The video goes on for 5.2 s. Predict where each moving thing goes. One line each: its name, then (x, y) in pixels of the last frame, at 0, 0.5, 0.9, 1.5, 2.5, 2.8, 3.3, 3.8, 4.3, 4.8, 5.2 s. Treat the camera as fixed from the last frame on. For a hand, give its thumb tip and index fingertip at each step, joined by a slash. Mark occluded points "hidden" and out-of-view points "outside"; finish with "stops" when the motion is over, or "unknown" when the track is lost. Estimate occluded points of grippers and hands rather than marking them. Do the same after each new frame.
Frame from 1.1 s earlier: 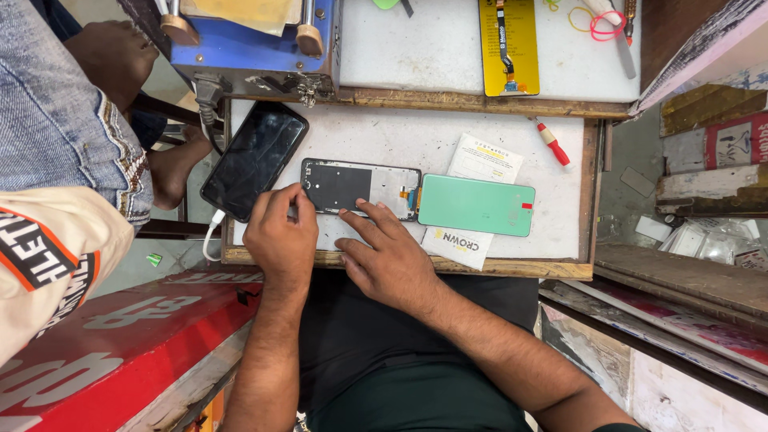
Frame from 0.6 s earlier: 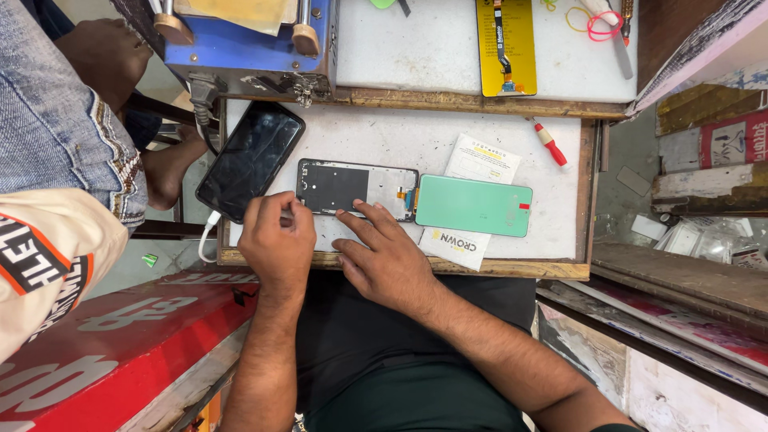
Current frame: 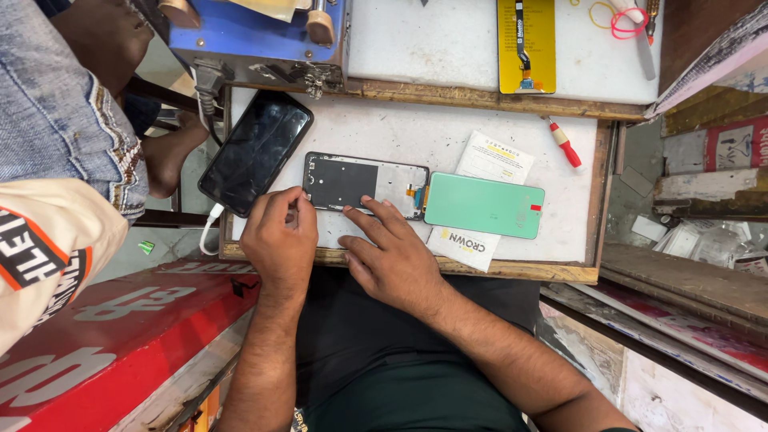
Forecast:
white toothbrush: (626, 10) (626, 10) (626, 10) (626, 10) (626, 10) (626, 10) (626, 10) outside outside outside (736, 10)
small metal blade: (302, 192) (302, 193) hidden hidden hidden (279, 184) (286, 189) (275, 188) (283, 187) stops
left hand: (302, 195)/(298, 191) (299, 195)/(296, 193) (302, 193)/(298, 195) (302, 190)/(298, 194) (300, 183)/(298, 186) (276, 188)/(273, 182) (281, 189)/(279, 180) (273, 188)/(272, 181) (266, 193)/(268, 187) (315, 226)/(314, 215) (324, 235)/(323, 223)

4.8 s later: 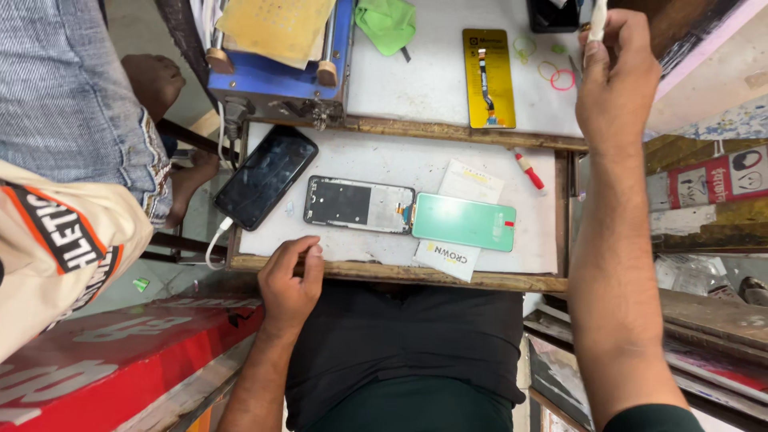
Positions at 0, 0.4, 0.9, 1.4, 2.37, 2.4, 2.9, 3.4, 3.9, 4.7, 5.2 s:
white toothbrush: (596, 24) (620, 66) (269, 251) (293, 219) (295, 224) (293, 229) (291, 224) (291, 226) (287, 235) (287, 233) (273, 266)
left hand: (315, 248)/(314, 238) (323, 254)/(322, 243) (279, 259)/(292, 248) (282, 239)/(282, 213) (283, 251)/(282, 226) (283, 253)/(281, 229) (282, 245)/(281, 223) (284, 247)/(282, 226) (279, 255)/(277, 235) (280, 254)/(275, 233) (263, 289)/(263, 264)
right hand: (597, 44)/(602, 32) (574, 91)/(579, 81) (334, 283)/(322, 269) (333, 264)/(326, 245) stops

